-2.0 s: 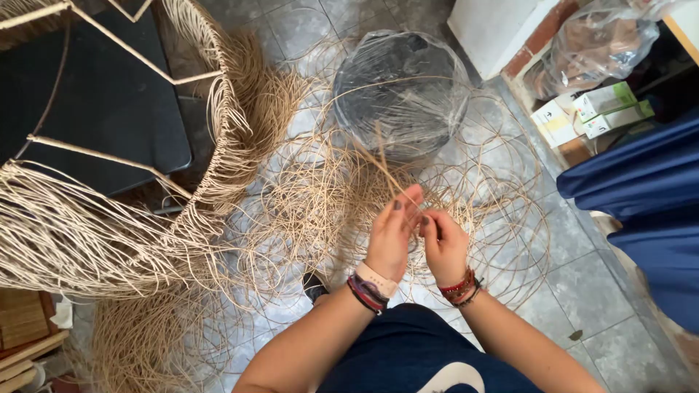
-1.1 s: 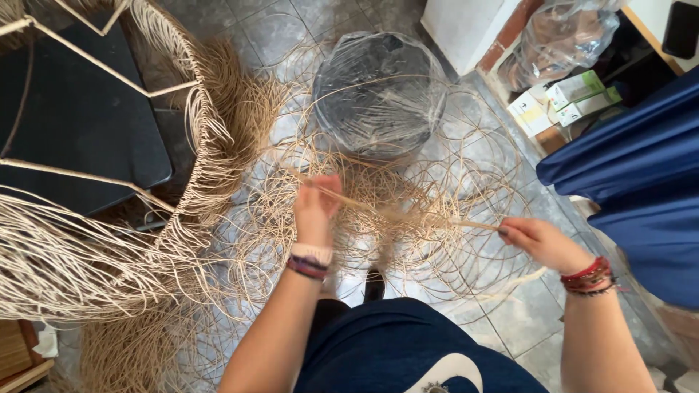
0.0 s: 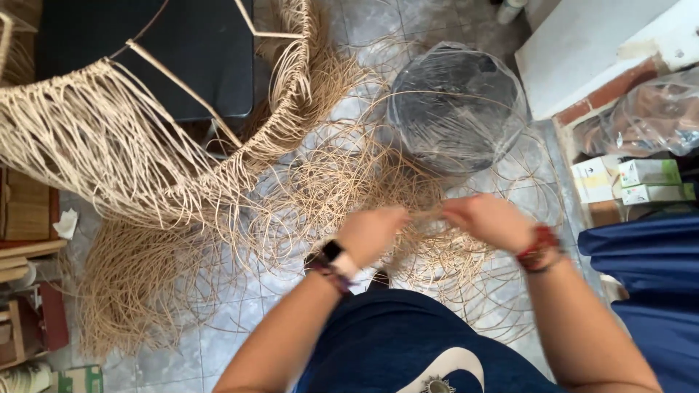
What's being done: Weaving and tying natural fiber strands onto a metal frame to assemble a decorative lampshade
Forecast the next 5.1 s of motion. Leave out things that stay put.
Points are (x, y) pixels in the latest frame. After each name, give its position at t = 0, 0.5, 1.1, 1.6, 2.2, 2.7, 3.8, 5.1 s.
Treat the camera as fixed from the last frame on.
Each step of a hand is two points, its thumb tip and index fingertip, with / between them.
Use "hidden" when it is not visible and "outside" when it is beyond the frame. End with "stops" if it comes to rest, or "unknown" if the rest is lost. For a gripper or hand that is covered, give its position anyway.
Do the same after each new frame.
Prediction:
long tan fiber strand: (424, 215) (370, 217) (244, 188) (194, 189) (160, 145) (203, 88) (167, 77) (178, 100)
left hand: (403, 226)/(405, 225) (363, 234)/(361, 221) (160, 227)/(165, 234) (147, 227)/(153, 237) (105, 191)/(110, 181) (139, 176)/(146, 160) (183, 94)/(188, 96) (245, 117)/(256, 124)
right hand: (445, 216)/(442, 216) (382, 220)/(392, 224) (307, 173)/(316, 179) (236, 163)/(248, 164) (216, 102)/(209, 112) (218, 48)/(202, 58) (193, 84)/(187, 93) (165, 85)/(171, 88)

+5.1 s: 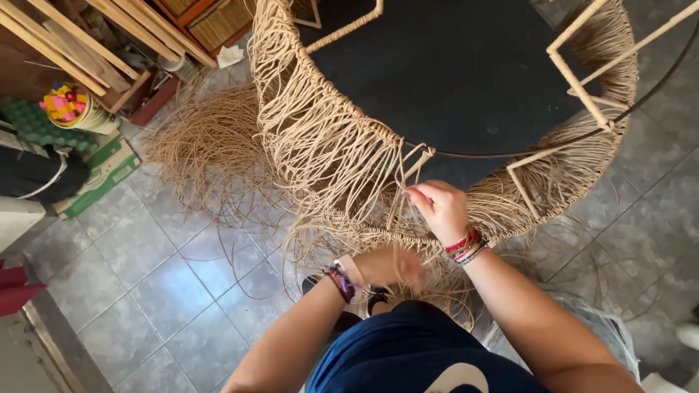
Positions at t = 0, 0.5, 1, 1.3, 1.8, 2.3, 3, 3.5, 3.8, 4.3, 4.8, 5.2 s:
long tan fiber strand: (400, 202) (400, 209) (400, 200) (400, 194) (398, 198) (397, 193) (394, 194) (390, 190) (395, 185) (412, 150) (405, 146) (403, 174)
left hand: (424, 274)/(423, 287) (419, 269)/(414, 272) (409, 219)/(419, 219) (414, 218)/(422, 211) (393, 257)/(386, 259) (401, 242)/(406, 235) (380, 276)/(368, 278) (392, 229)/(388, 234) (393, 196)/(395, 190) (409, 104)/(402, 109) (403, 80)/(408, 91) (364, 61)/(383, 94)
right hand: (408, 191)/(409, 195) (416, 194)/(411, 191) (408, 195)/(405, 190) (406, 195)/(404, 190) (408, 196)/(405, 190) (405, 194)/(403, 190) (404, 194)/(400, 189) (398, 194)/(393, 191) (402, 195)/(392, 195) (421, 193)/(408, 195) (408, 208)/(397, 204) (412, 217)/(409, 239)

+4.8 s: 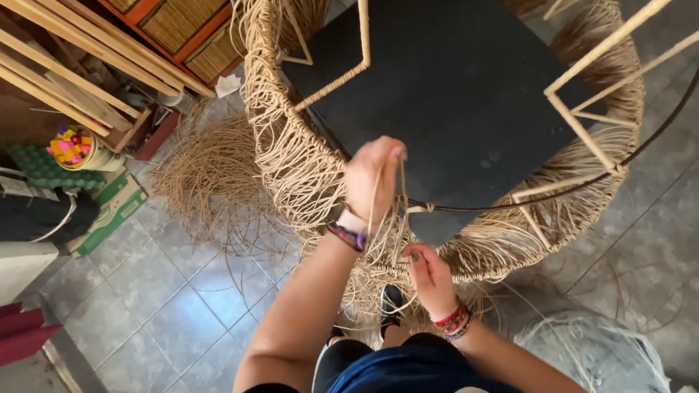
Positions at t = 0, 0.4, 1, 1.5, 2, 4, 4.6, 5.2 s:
long tan fiber strand: (404, 202) (404, 229) (398, 222) (387, 227) hidden hidden hidden hidden
left hand: (396, 145)/(402, 152) (354, 126)/(376, 157) (381, 242)/(388, 266) (391, 279)/(388, 279) (341, 314)/(344, 306) outside outside outside
right hand: (413, 258)/(401, 255) (417, 264)/(416, 287) (408, 285)/(407, 278) (402, 203)/(403, 192) (399, 362)/(410, 340) outside outside outside

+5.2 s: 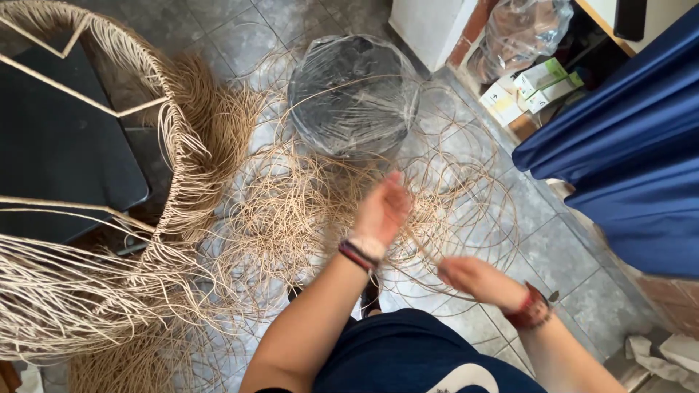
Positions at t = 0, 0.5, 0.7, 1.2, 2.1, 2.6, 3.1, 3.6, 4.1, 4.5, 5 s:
long tan fiber strand: (421, 247) (424, 230) (413, 221) (409, 220) (410, 213) (387, 217) (370, 249) (253, 271) (135, 296) (90, 224) (60, 253)
left hand: (390, 182)/(403, 179) (422, 272)/(426, 274) (395, 185)/(418, 187) (405, 248)/(417, 259) (417, 216)/(437, 209) (345, 190)/(372, 197) (369, 264)/(354, 223) (233, 304)/(184, 264) (122, 326)/(80, 304) (57, 353)/(59, 345) (70, 306)/(61, 313)
right hand: (444, 265)/(441, 279) (410, 178)/(396, 182) (423, 231)/(416, 242) (408, 172)/(390, 171) (417, 229)/(409, 249) (425, 233)/(413, 236) (369, 252)/(386, 252) (266, 263)/(280, 261) (146, 286)/(157, 283) (112, 199)/(119, 200) (69, 200)/(77, 208)

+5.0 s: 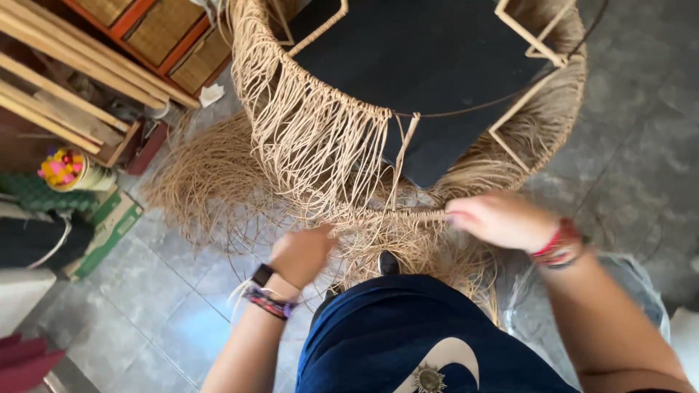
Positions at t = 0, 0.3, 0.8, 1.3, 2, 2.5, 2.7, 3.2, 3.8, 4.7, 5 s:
long tan fiber strand: (393, 217) (407, 206) (382, 189) (433, 184) (397, 123) (406, 155) (417, 145) (415, 152) (401, 161) (404, 165) (402, 171)
left hand: (346, 239)/(335, 228) (380, 218)/(388, 203) (299, 203)/(304, 199) (306, 212)/(306, 202) (399, 144)/(390, 116) (408, 196)/(415, 191) (406, 151)/(414, 150) (408, 150)/(405, 144) (411, 178)/(402, 171) (417, 212)/(428, 221) (411, 219)/(414, 218)
right hand: (453, 222)/(440, 218) (440, 201)/(420, 195) (474, 183)/(465, 188) (476, 178)/(457, 171) (409, 106)/(409, 107) (412, 176)/(400, 168) (423, 171)/(428, 171) (428, 155)/(422, 158) (411, 162)/(410, 163) stops

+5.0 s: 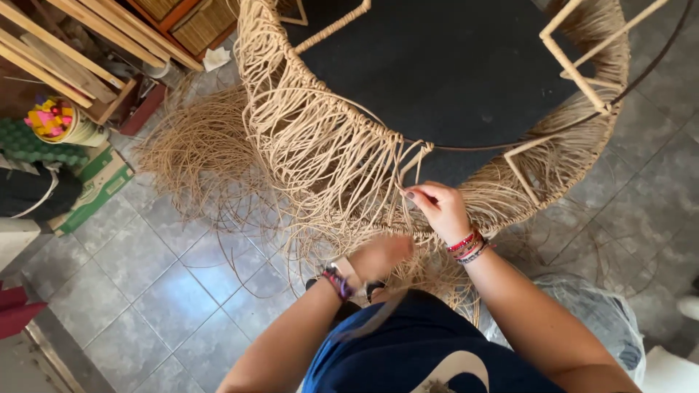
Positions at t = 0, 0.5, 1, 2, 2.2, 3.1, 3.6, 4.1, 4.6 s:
long tan fiber strand: (402, 199) (398, 195) (395, 196) (400, 193) (397, 197) (409, 182) (410, 164) (400, 173) (397, 173)
left hand: (404, 248)/(407, 246) (408, 279)/(409, 288) (395, 250)/(398, 252) (402, 227)/(409, 231) (403, 279)/(389, 283) (357, 113)/(372, 143) (345, 49)/(360, 79) (368, 127)/(395, 133) (390, 201)/(395, 226)
right hand: (410, 194)/(406, 194) (404, 195)/(398, 193) (406, 202)/(399, 196) (408, 200)/(401, 196) (409, 200)/(402, 197) (418, 193)/(413, 186) (423, 211)/(408, 210) (415, 234)/(402, 230) (414, 155)/(411, 147)

